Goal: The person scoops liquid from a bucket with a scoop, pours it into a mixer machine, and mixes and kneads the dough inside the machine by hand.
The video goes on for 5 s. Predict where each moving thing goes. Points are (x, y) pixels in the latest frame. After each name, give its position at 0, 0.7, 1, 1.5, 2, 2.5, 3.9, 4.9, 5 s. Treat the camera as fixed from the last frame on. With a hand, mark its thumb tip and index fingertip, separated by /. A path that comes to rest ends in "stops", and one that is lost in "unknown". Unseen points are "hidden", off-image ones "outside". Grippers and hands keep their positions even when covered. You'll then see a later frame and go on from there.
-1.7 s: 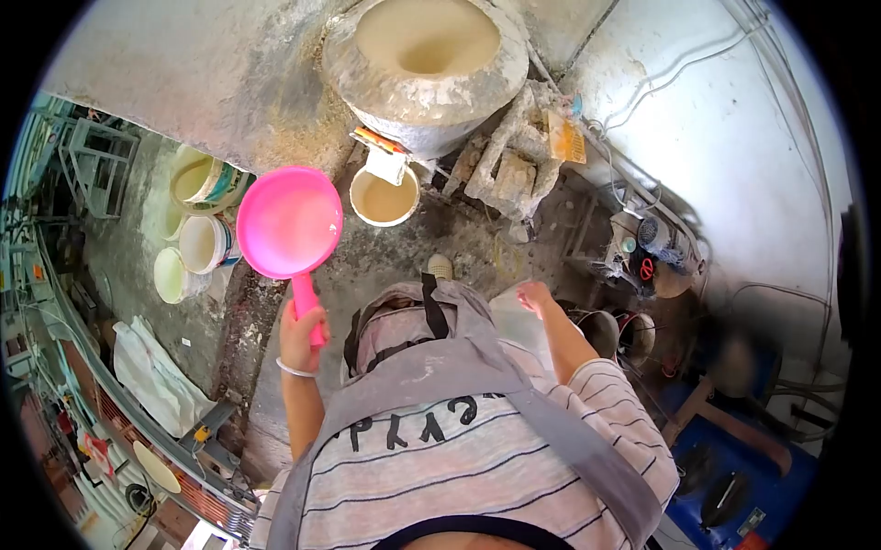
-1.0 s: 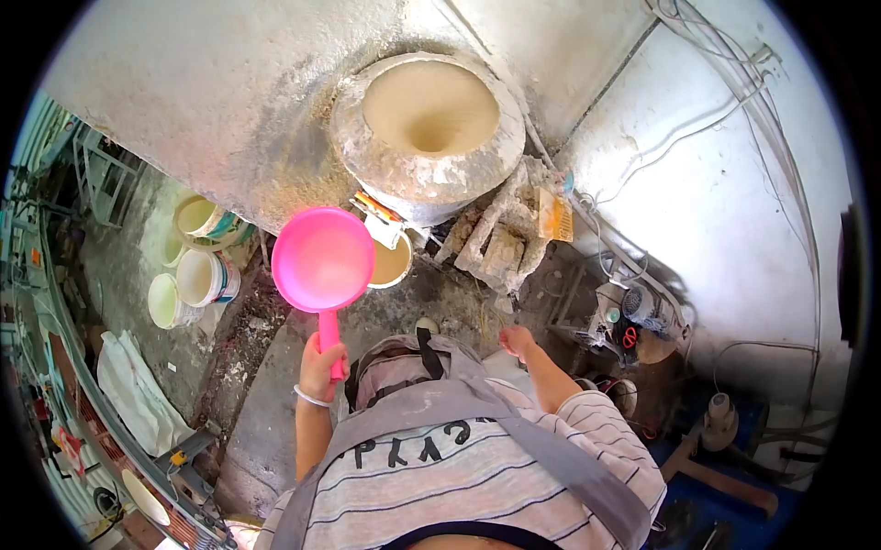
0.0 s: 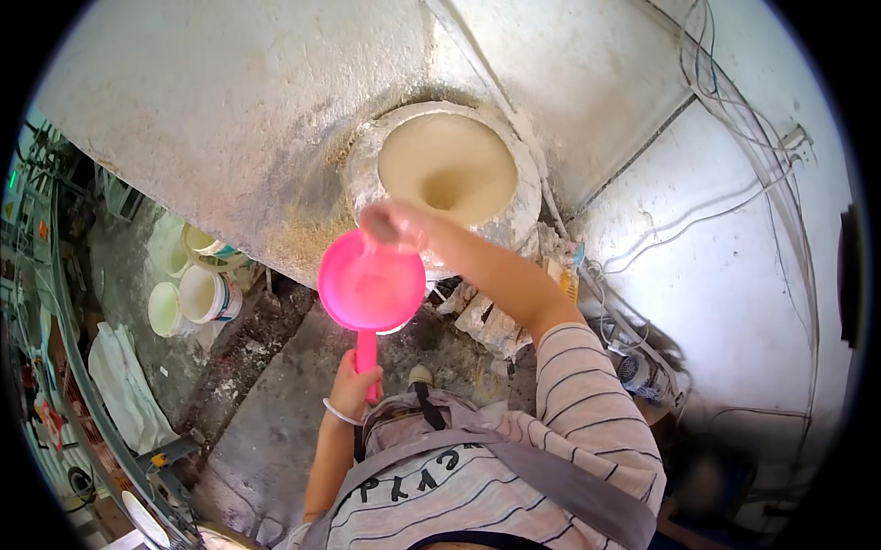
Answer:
pink plastic scoop: (372, 287) (380, 283) (379, 287) (371, 301) (399, 317) (378, 313) (345, 303) (372, 298) (378, 303)
left hand: (380, 370)/(372, 356) (391, 363)/(382, 352) (388, 368)/(379, 355) (378, 386)/(369, 374) (398, 403)/(392, 389) (390, 403)/(381, 387) (369, 386)/(360, 372) (387, 384)/(377, 372) (391, 387)/(381, 374)
right hand: (371, 213)/(361, 223) (373, 284)/(373, 285) (380, 216)/(373, 227) (546, 291)/(544, 293) (506, 397)/(508, 399) (481, 256)/(481, 271) (463, 176)/(466, 159) (422, 253)/(437, 231) (424, 261)/(431, 245)

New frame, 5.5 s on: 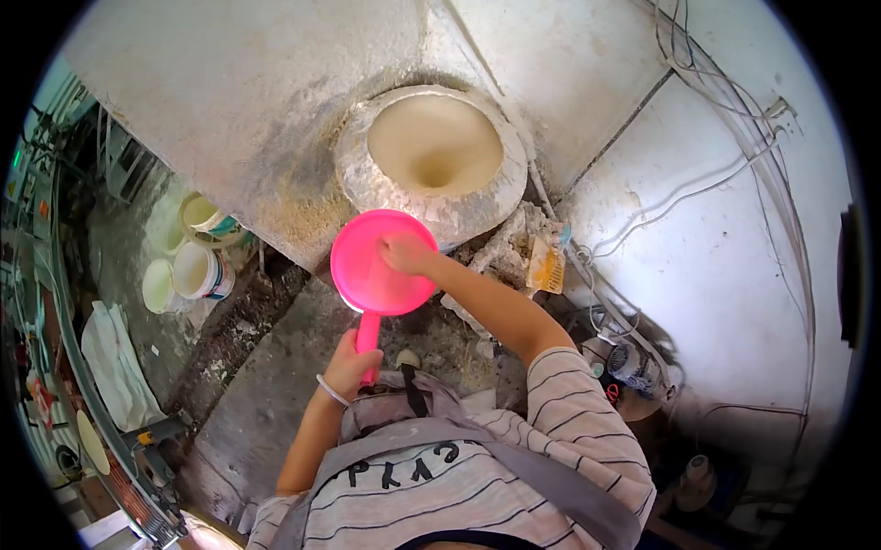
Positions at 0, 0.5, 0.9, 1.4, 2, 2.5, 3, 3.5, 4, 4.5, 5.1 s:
pink plastic scoop: (384, 269) (383, 251) (365, 264) (354, 307) (366, 305) (377, 259) (362, 260) (354, 302) (340, 320) (276, 298) (171, 235)
left hand: (382, 355)/(374, 339) (383, 333)/(375, 320) (364, 342)/(358, 330) (348, 381)/(345, 368) (359, 373)/(354, 359) (374, 335)/(369, 322) (360, 335)/(355, 323) (354, 369)/(349, 357) (345, 386)/(341, 373) (293, 374)/(291, 366) (181, 253)/(180, 257)
right hand: (385, 266)/(383, 265) (409, 122)/(397, 131) (507, 165)/(502, 174) (497, 374)/(504, 379) (394, 295)/(396, 299) (369, 185)/(362, 194) (559, 239)/(554, 238) (493, 346)/(498, 358) (480, 351)/(485, 356) (367, 262)/(371, 270) (294, 283)/(300, 290)

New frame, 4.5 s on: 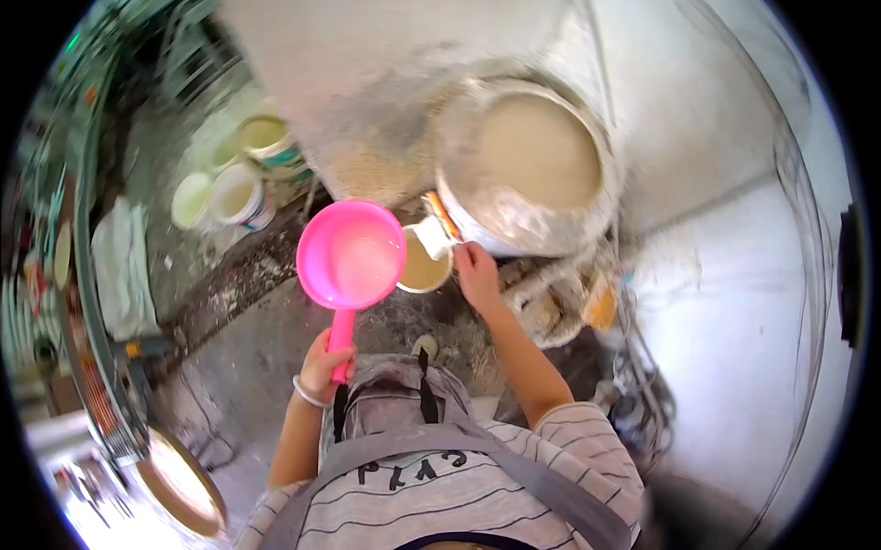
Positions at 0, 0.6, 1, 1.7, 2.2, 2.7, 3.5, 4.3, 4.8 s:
pink plastic scoop: (351, 261) (228, 152) (247, 107) hidden hidden hidden hidden hidden hidden
white lump of dough: hidden hidden hidden hidden (548, 114) (514, 167) (517, 131) (521, 128) hidden
left hand: (349, 351)/(345, 341) (234, 174)/(231, 178) (245, 117)/(250, 121) (272, 364)/(272, 367) (279, 351)/(282, 355) (290, 387)/(295, 392) (297, 377)/(298, 378) (299, 369)/(300, 370) (301, 370)/(302, 371)
right hand: (459, 251)/(458, 261) (365, 247)/(368, 255) (354, 232)/(364, 239) (540, 170)/(567, 177) (545, 109)/(552, 107) (519, 159)/(514, 154) (527, 110)/(516, 110) (529, 108)/(518, 108) (504, 171)/(522, 165)

